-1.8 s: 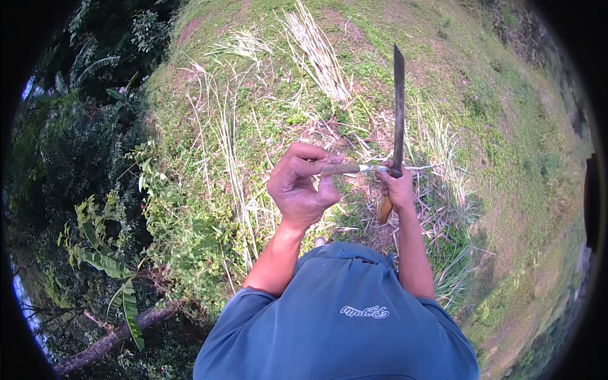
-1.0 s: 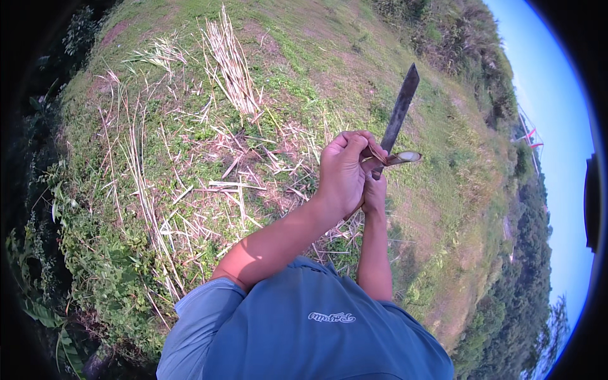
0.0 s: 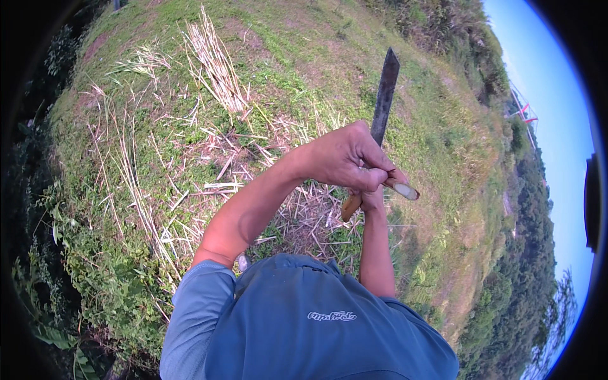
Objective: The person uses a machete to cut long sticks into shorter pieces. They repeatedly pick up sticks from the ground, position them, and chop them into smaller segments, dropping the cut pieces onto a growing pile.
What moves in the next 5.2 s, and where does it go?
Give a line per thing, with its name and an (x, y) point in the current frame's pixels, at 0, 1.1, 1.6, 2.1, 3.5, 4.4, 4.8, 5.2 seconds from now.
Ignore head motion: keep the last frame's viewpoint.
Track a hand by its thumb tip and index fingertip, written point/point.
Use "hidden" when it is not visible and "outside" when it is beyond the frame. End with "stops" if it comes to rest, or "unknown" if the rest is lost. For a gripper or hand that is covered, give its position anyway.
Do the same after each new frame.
machete with wooden handle: (380, 122) (341, 107) (299, 107) (292, 121) (254, 189) (273, 183) (315, 176) (321, 165)
pale green cane stalk: (375, 178) (321, 139) (279, 140) (281, 147) (268, 198) (302, 210) (343, 212) (325, 206)
left hand: (379, 185)/(396, 182) (310, 92)/(295, 96) (229, 104)/(221, 110) (224, 144)/(214, 118) (185, 240)/(177, 237) (263, 258)/(237, 271) (324, 251)/(295, 273) (303, 226)/(292, 221)
right hand: (356, 170)/(356, 173) (311, 131)/(314, 133) (270, 136)/(277, 137) (273, 152)/(279, 151) (242, 213)/(252, 203) (284, 223)/(288, 213) (323, 226)/(325, 215) (322, 214)/(323, 205)

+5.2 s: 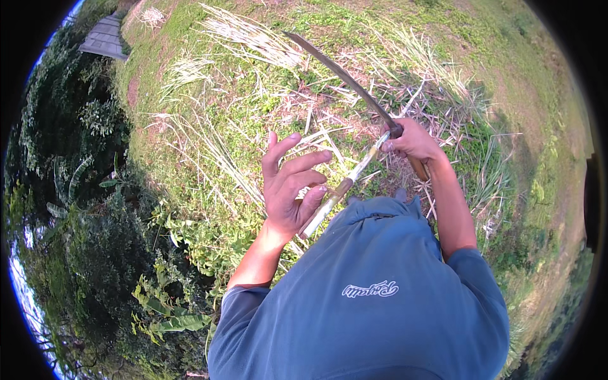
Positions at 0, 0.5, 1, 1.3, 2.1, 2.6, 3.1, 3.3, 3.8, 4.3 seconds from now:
machete with wooden handle: (363, 94) (341, 92) (253, 163) (274, 161) (267, 176) (332, 126) (308, 155) (281, 138) (220, 212) (226, 239)
pale green cane stalk: (385, 138) (348, 138) (361, 122) (374, 128) (361, 116) (363, 116) (344, 115) (338, 124) (309, 193) (305, 199)
left hand: (306, 188)/(309, 180) (272, 211)/(261, 207) (268, 189)/(257, 193) (283, 194)/(269, 195) (290, 190)/(282, 178) (298, 193)/(288, 181) (280, 188)/(268, 184) (286, 192)/(275, 192) (307, 204)/(297, 205) (306, 205)/(296, 208)
right hand: (384, 148)/(384, 136) (354, 138)/(363, 123) (333, 217)/(339, 207) (348, 220)/(357, 212) (356, 219)/(367, 212) (378, 181)/(388, 179) (390, 193)/(397, 187) (371, 181)/(373, 167) (317, 189)/(300, 187) (312, 192)/(303, 189)

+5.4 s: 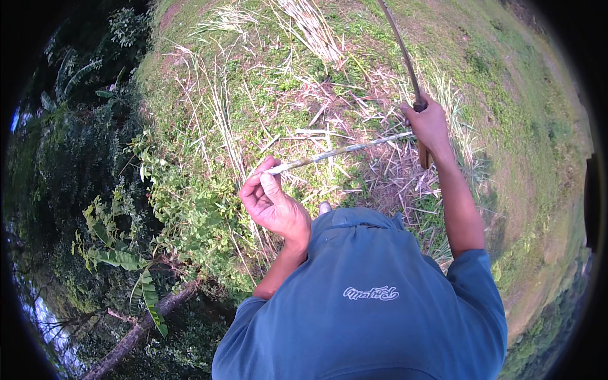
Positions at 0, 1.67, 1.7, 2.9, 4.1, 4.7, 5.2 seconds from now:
machete with wooden handle: (410, 71) (256, 85) (276, 80) (309, 137) (256, 97) (211, 92) (351, 129)
pale green cane stalk: (366, 145) (248, 128) (236, 135) (208, 186) (205, 133) (203, 161) (161, 173)
left hand: (265, 177)/(258, 174) (186, 139)/(199, 129) (156, 149)/(174, 136) (110, 230)/(113, 218) (295, 208)/(295, 189) (200, 157)/(217, 152) (114, 191)/(124, 177)
right hand: (402, 107)/(421, 92) (295, 131)/(300, 118) (314, 128)/(316, 114) (307, 162)/(317, 136) (248, 138)/(279, 105) (232, 125)/(248, 88) (347, 166)/(356, 155)

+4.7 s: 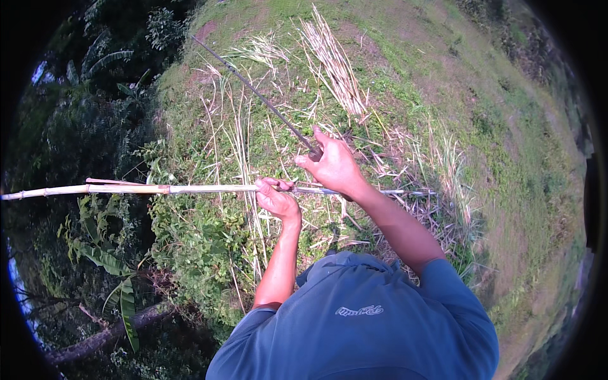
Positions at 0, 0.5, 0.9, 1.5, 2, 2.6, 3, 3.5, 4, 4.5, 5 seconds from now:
machete with wooden handle: (285, 122) (382, 185) (375, 190) (361, 169) (339, 119) (415, 145) (410, 207) (394, 176) (370, 71) (379, 149) (396, 147)
pale green cane stalk: (242, 188) (195, 188) (204, 167) (226, 165) (272, 137) (287, 116) (318, 89) (347, 70) (338, 36) hidden hidden
long brownish cane stalk: hidden hidden hidden hidden hidden hidden hidden hidden hidden (250, 213) (256, 224)
left hand: (256, 183)/(272, 183) (144, 191)/(161, 179) (162, 164)/(172, 161) (186, 149)/(188, 148) (334, 172)/(334, 162) (308, 108)/(313, 116) (332, 83)/(335, 88) (350, 54)/(351, 60) (256, 197)/(257, 205) (297, 260)/(301, 263) (259, 231)/(259, 234)
right hand: (302, 161)/(319, 129) (374, 218)/(383, 209) (367, 198)/(385, 184) (356, 194)/(361, 185) (323, 140)/(346, 136) (406, 155)/(425, 152) (425, 213)/(440, 224) (403, 192)/(423, 201) (369, 67)/(378, 70) (385, 153)/(390, 150) (402, 154)/(404, 136)

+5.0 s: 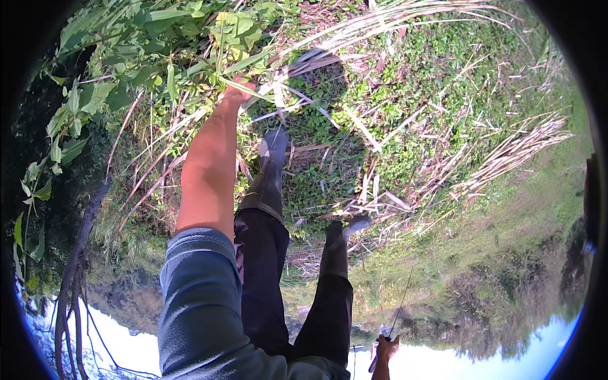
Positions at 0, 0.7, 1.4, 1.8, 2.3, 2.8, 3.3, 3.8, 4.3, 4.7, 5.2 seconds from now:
machete with wooden handle: (396, 318) (358, 318) outside outside (368, 379) (256, 336) (307, 343) (273, 335) (239, 324) (323, 355) hidden
long brownish cane stalk: (257, 84) (478, 246) (446, 376) outside (426, 368) (442, 356) outside (425, 378) outside outside (422, 359)
left hand: (246, 83)/(241, 82) (189, 284)/(178, 283) outside unknown
right hand: (384, 336)/(401, 335) (349, 319)/(349, 319) outside outside outside/(376, 375) (261, 338)/(260, 334) (301, 346)/(296, 342) (296, 332)/(295, 330) (237, 325)/(233, 324) (312, 358)/(309, 354) (240, 345)/(233, 343)

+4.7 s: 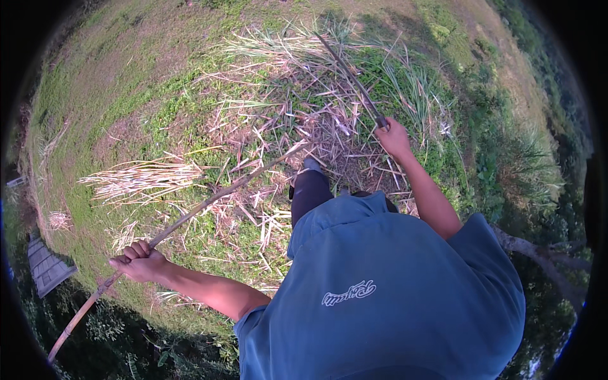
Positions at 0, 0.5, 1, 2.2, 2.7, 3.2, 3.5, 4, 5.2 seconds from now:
machete with wooden handle: (364, 98) hidden hidden hidden (418, 9) outside outside outside outside
long brownish cane stalk: (171, 230) (168, 176) (193, 124) outside (216, 4) (297, 55) (358, 45) (386, 54) outside
left hand: (111, 264)/(130, 265) (108, 198)/(122, 199) (96, 151)/(110, 150) outside/(148, 1) (162, 11)/(187, 11) (192, 123)/(214, 121) (260, 136)/(269, 137) (317, 116)/(324, 109) outside
right hand: (378, 131)/(383, 127) (417, 236)/(420, 241) (418, 209)/(418, 214) (383, 119)/(385, 127) (414, 33)/(417, 36) (405, 16)/(402, 21) outside outside (393, 8)/(391, 8)

